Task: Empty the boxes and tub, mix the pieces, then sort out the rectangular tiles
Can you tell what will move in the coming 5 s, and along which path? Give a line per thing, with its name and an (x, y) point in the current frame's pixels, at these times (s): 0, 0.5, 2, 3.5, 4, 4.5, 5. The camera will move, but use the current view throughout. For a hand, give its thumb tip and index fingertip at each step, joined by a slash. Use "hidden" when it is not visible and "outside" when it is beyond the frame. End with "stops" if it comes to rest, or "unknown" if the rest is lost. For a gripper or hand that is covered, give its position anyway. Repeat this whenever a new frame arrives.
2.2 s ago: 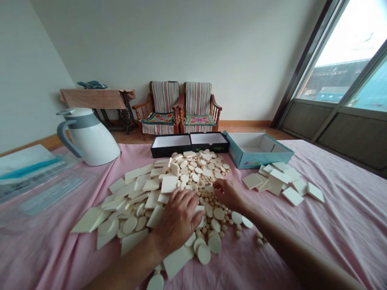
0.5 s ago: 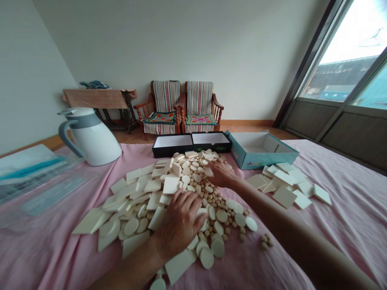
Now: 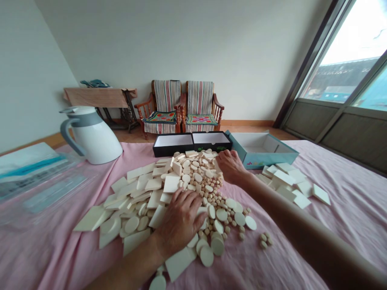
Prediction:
rectangular wooden tile: (217, 164) (251, 180) hidden hidden hidden hidden hidden
left hand: (206, 212)/(206, 201) (205, 212)/(205, 202) (205, 210)/(205, 200) (202, 220)/(202, 200) stops
right hand: (224, 169)/(219, 164) (251, 184)/(242, 171) (252, 182)/(246, 170) (200, 184)/(191, 176) (210, 155)/(212, 156) (206, 184)/(201, 174) (208, 164)/(203, 161)

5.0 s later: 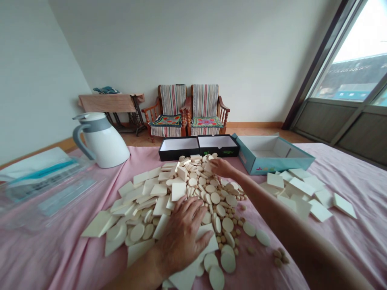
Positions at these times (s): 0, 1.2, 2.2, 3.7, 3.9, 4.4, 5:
rectangular wooden tile: hidden hidden hidden hidden (219, 168) (289, 205) (289, 208)
right hand: (214, 169)/(209, 165) (234, 174)/(230, 177) (217, 179)/(220, 171) (217, 176)/(213, 165) (226, 174)/(221, 165) (276, 204)/(272, 192) (241, 210)/(234, 205)

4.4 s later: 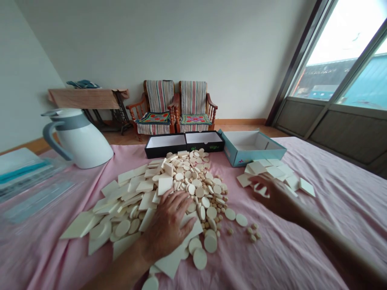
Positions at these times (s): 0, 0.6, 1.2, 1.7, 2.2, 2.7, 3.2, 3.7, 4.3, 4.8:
left hand: (194, 216)/(196, 202) (193, 215)/(196, 202) (194, 216)/(196, 204) (194, 216)/(196, 203) (194, 217)/(196, 204) (192, 211)/(193, 200) (173, 189)/(178, 186) (198, 243)/(197, 229) (215, 222)/(223, 215) (195, 175)/(199, 173)
right hand: (253, 191)/(249, 181) (223, 198)/(217, 195) (205, 176)/(205, 175) (204, 174)/(202, 171) (234, 159)/(232, 156) (245, 168)/(241, 167) (168, 260)/(154, 249) (189, 187)/(178, 177) (215, 190)/(213, 179) (204, 164)/(199, 170)

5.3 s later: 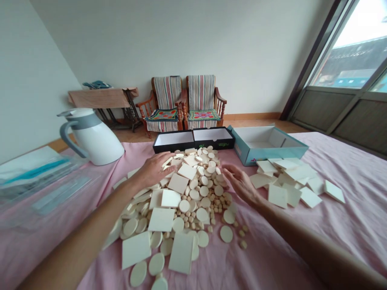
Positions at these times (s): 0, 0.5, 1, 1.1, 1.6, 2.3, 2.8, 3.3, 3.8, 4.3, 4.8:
rectangular wooden tile: hidden hidden hidden hidden (203, 214) (226, 200) (278, 185) hidden hidden hidden hidden
rectangular wooden tile: hidden hidden hidden hidden hidden hidden hidden (185, 227) (185, 227) (193, 226) (251, 184)
left hand: (177, 167)/(177, 156) (192, 268)/(207, 238) (196, 208)/(203, 200) (194, 202)/(202, 195) (193, 220)/(197, 210) (180, 211)/(187, 206) (178, 206)/(184, 203) (174, 205)/(180, 201) stops
right hand: (225, 170)/(219, 169) (244, 240)/(234, 212) (221, 197)/(213, 192) (217, 206)/(212, 207) (201, 225)/(200, 209) (223, 209)/(218, 181) (238, 196)/(234, 190) (188, 236)/(187, 218) (187, 240)/(188, 225) (193, 234)/(191, 217) (258, 191)/(264, 184)

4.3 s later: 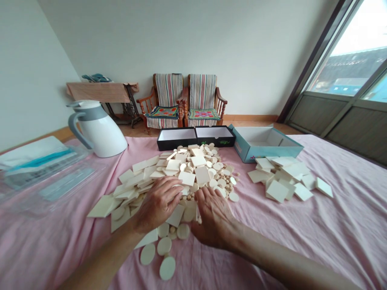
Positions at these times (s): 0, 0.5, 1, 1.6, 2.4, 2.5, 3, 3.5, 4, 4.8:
rectangular wooden tile: (198, 213) (250, 177) hidden hidden hidden hidden hidden hidden hidden hidden
rectangular wooden tile: (202, 175) (202, 175) (202, 175) (245, 170) (275, 169) stops
left hand: (181, 193)/(185, 191) (182, 194)/(186, 192) (182, 196)/(187, 193) (182, 196)/(187, 194) (184, 196)/(189, 194) (184, 197)/(189, 194) (184, 196)/(189, 194) (184, 196)/(189, 194) (170, 193)/(177, 188) (146, 186)/(153, 182)
right hand: (197, 219)/(196, 205) (257, 183)/(263, 177) (215, 182)/(212, 169) (241, 175)/(241, 163) (216, 170)/(217, 164) (212, 172)/(213, 165) (212, 176)/(209, 166) (208, 190)/(209, 173) (201, 204)/(195, 192) (165, 243)/(162, 241)

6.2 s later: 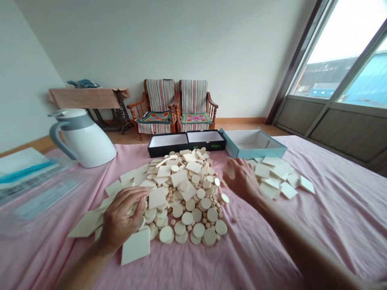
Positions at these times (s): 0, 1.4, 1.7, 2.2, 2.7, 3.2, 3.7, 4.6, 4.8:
rectangular wooden tile: (188, 191) (188, 191) (188, 191) (197, 176) hidden hidden hidden hidden hidden
rectangular wooden tile: (179, 178) (179, 178) (179, 178) (179, 178) (179, 178) (176, 179) (233, 170) hidden hidden
rectangular wooden tile: (157, 197) (157, 197) (157, 197) (157, 197) (157, 197) (157, 197) (157, 197) (163, 196) (195, 184)
left hand: (144, 200)/(151, 195) (146, 200)/(153, 195) (145, 200)/(153, 196) (145, 200)/(153, 196) (146, 201)/(153, 197) (145, 201)/(152, 196) (148, 200)/(155, 193) (170, 200)/(173, 186) (201, 190)/(201, 179)
right hand: (226, 172)/(226, 159) (238, 166)/(239, 158) (194, 191)/(196, 183) (203, 184)/(200, 174) (221, 180)/(219, 171) (182, 183)/(178, 177) (238, 167)/(235, 166) (227, 187)/(226, 192) (235, 180)/(234, 184)

